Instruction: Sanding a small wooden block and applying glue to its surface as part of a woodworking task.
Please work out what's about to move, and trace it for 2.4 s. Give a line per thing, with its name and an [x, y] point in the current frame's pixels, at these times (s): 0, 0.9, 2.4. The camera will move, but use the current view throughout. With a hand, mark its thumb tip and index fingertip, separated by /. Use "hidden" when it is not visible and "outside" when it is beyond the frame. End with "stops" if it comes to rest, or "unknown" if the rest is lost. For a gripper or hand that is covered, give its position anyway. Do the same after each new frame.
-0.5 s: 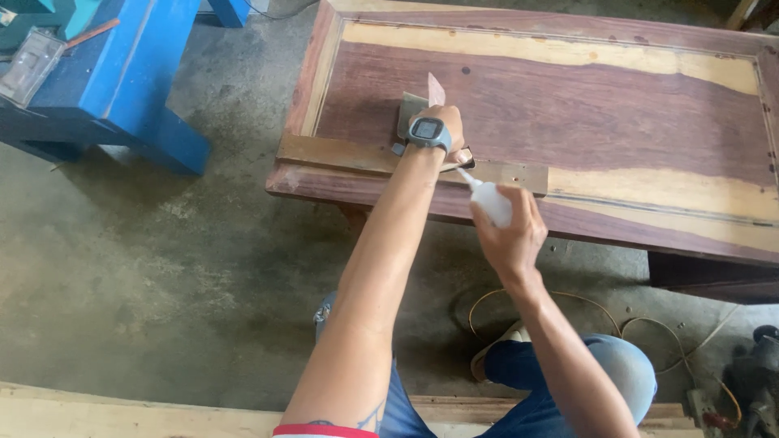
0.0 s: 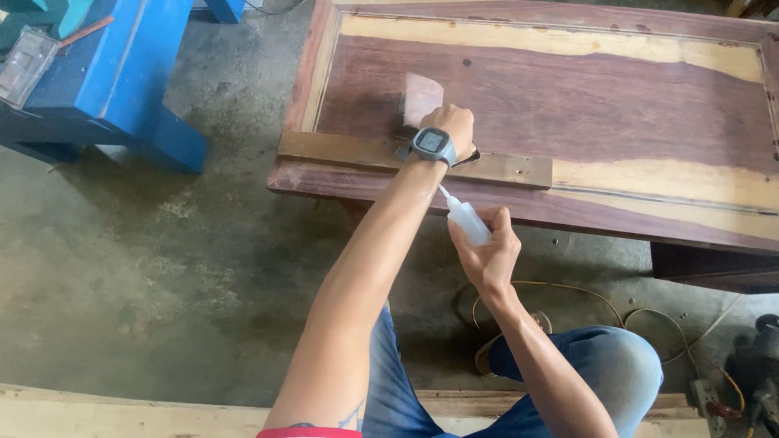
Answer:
white plastic glue bottle: [467, 221] [439, 209] [439, 205]
right hand: [449, 223]/[476, 213] [429, 208]/[450, 200] [428, 201]/[445, 202]

